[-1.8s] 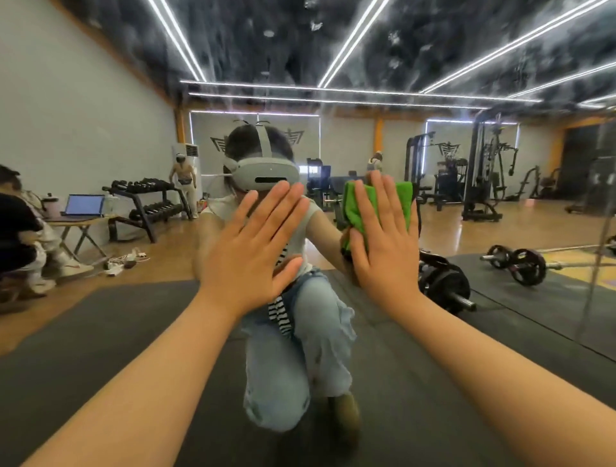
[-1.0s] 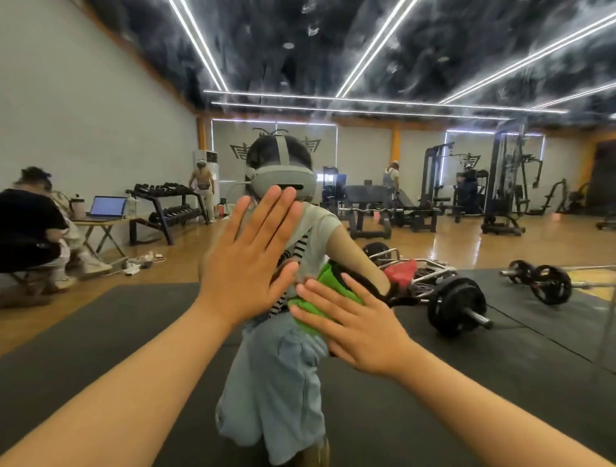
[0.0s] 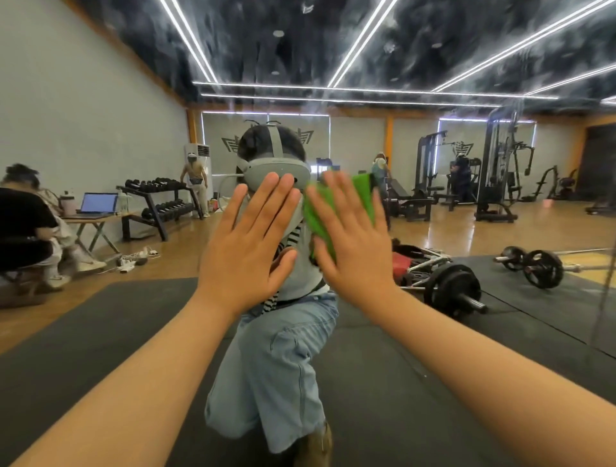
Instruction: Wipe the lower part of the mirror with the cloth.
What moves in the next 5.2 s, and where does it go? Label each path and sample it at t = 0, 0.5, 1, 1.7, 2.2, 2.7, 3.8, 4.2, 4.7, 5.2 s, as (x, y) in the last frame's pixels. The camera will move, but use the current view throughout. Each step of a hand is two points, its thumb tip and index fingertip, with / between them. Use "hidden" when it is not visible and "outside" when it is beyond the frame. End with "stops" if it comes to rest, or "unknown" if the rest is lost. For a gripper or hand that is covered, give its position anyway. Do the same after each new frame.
green cloth with black trim: (340, 210) (345, 223) (358, 226) (359, 313) (360, 314) (355, 336) (319, 332) (306, 332) (304, 336) (302, 330)
left hand: (294, 240)/(291, 180) (293, 240)/(290, 182) (293, 240)/(290, 182) (294, 241)/(290, 182) (296, 241)/(290, 182) (295, 241)/(291, 182) (294, 258)/(287, 200) (293, 381)/(307, 331) (309, 351)/(329, 312) (310, 348)/(335, 311)
right hand: (317, 228)/(317, 181) (324, 244)/(321, 200) (333, 242)/(335, 198) (338, 332)/(329, 291) (336, 319)/(351, 278) (332, 340)/(364, 305) (294, 340)/(305, 296) (301, 339)/(310, 294) (345, 328)/(356, 291) (334, 332)/(357, 296)

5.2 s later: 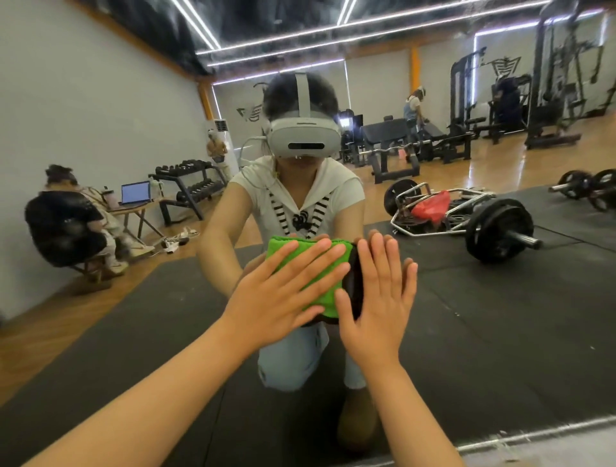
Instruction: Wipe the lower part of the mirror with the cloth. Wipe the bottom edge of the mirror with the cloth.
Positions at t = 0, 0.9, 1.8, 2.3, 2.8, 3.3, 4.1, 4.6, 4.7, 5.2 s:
green cloth with black trim: (311, 278) (289, 182) (256, 179) (243, 195) (198, 172) (240, 264) (251, 312) (244, 313) (261, 346) (198, 300)
left hand: (323, 296)/(344, 254) (327, 219)/(317, 142) (276, 208)/(291, 150) (268, 222)/(275, 162) (222, 200)/(231, 140) (248, 289)/(274, 250) (267, 337)/(284, 298) (275, 329)/(268, 287) (285, 368)/(289, 326) (224, 319)/(224, 274)
right hand: (344, 276)/(368, 236) (341, 268)/(367, 237) (330, 263)/(348, 225) (292, 264)/(300, 226) (295, 268)/(300, 225) (299, 272)/(302, 230) (307, 273)/(302, 231) (306, 273)/(301, 234) (306, 272)/(302, 233) (255, 322)/(244, 280)

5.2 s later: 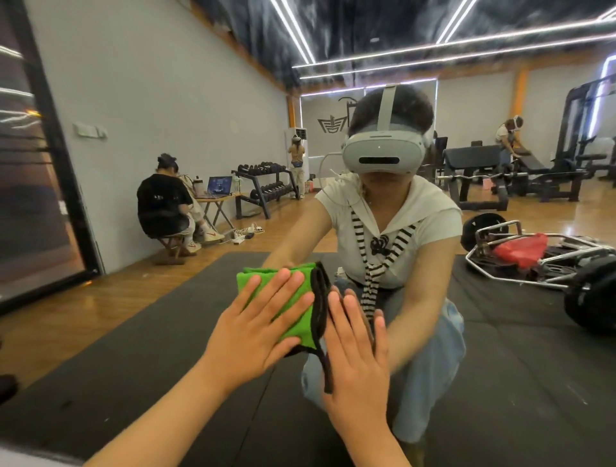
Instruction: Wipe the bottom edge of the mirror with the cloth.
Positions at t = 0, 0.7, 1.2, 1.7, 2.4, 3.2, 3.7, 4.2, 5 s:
green cloth with black trim: (283, 306) (269, 212) (261, 154) (225, 103) (219, 117) (230, 135) (227, 162) (207, 77) (213, 218)
left hand: (302, 331)/(312, 286) (286, 237)/(288, 176) (269, 179)/(278, 122) (260, 134)/(243, 71) (259, 151)/(244, 92) (270, 168)/(260, 111) (266, 191)/(248, 136) (240, 107)/(209, 48) (244, 244)/(228, 191)
right hand: (330, 342)/(329, 296) (303, 335)/(323, 292) (293, 332)/(314, 291) (292, 326)/(317, 292) (271, 299)/(268, 253) (273, 283)/(275, 235) (269, 286)/(271, 237) (269, 305)/(270, 246) (296, 270)/(274, 225)

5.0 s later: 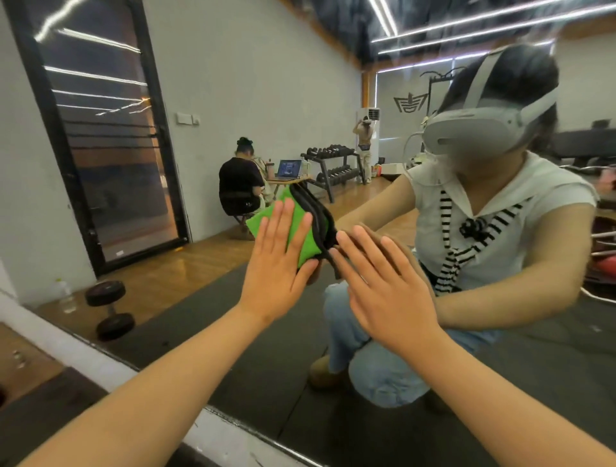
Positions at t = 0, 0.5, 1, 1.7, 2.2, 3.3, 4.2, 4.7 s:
green cloth with black trim: (291, 227) (285, 235) (295, 248) (289, 256) (280, 227) (333, 153) (304, 132) (317, 167)
right hand: (357, 278)/(341, 236) (281, 265)/(259, 239) (296, 255)/(275, 228) (284, 286)/(268, 249) (276, 256)/(257, 221) (315, 174)/(316, 109) (275, 115)/(289, 106) (284, 144)/(308, 136)

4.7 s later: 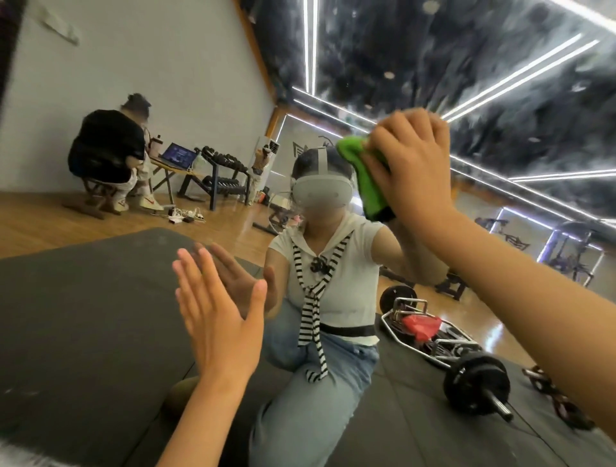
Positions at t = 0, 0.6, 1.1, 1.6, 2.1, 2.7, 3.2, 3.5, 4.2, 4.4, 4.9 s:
green cloth with black trim: (377, 173) (360, 132) (373, 160) (407, 135) (406, 151) (416, 131) (421, 119) (317, 183) (309, 195) (286, 210) (261, 244)
left hand: (260, 281)/(194, 246) (268, 298)/(209, 258) (266, 302)/(207, 263) (265, 304)/(207, 261) (265, 300)/(206, 261) (274, 302)/(208, 261) (284, 310)/(208, 263) (251, 296)/(206, 264) (200, 318)/(157, 301) (194, 322)/(147, 304) (173, 339)/(118, 338)
right hand: (362, 137)/(379, 142) (343, 86)/(360, 98) (365, 121)/(381, 130) (407, 99)/(417, 109) (412, 121)/(420, 126) (416, 98)/(426, 104) (375, 142)/(400, 91) (282, 218)/(280, 167) (281, 228)/(271, 182) (253, 243)/(251, 196) (235, 279)/(225, 231)

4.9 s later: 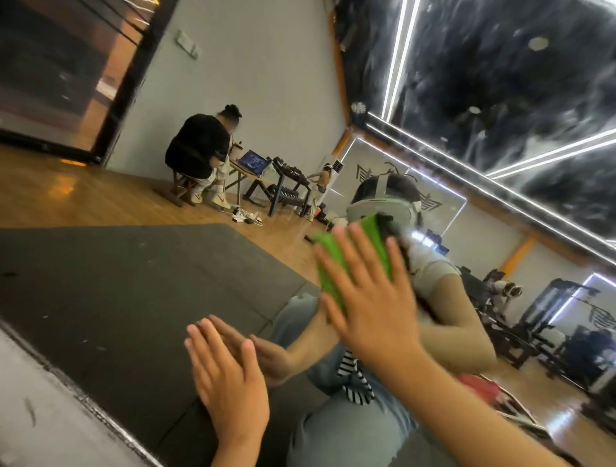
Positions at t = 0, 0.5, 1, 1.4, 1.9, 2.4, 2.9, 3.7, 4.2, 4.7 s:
green cloth with black trim: (356, 260) (318, 259) (341, 223) (347, 222) (303, 244) (367, 191) (377, 179) (373, 129) (321, 163) (290, 186)
left hand: (249, 337)/(198, 322) (249, 342)/(197, 324) (247, 345)/(193, 327) (250, 335)/(195, 318) (252, 334)/(195, 318) (259, 323)/(201, 308) (252, 307)/(198, 295) (259, 303)/(202, 286) (262, 300)/(200, 288) (243, 300)/(199, 276)
right hand: (323, 291)/(322, 240) (290, 292)/(286, 242) (304, 250)/(308, 201) (315, 252)/(312, 205) (283, 272)/(273, 227) (337, 220)/(333, 171) (349, 210)/(338, 165) (328, 159)/(331, 111) (290, 195)/(284, 151) (258, 225)/(255, 179)

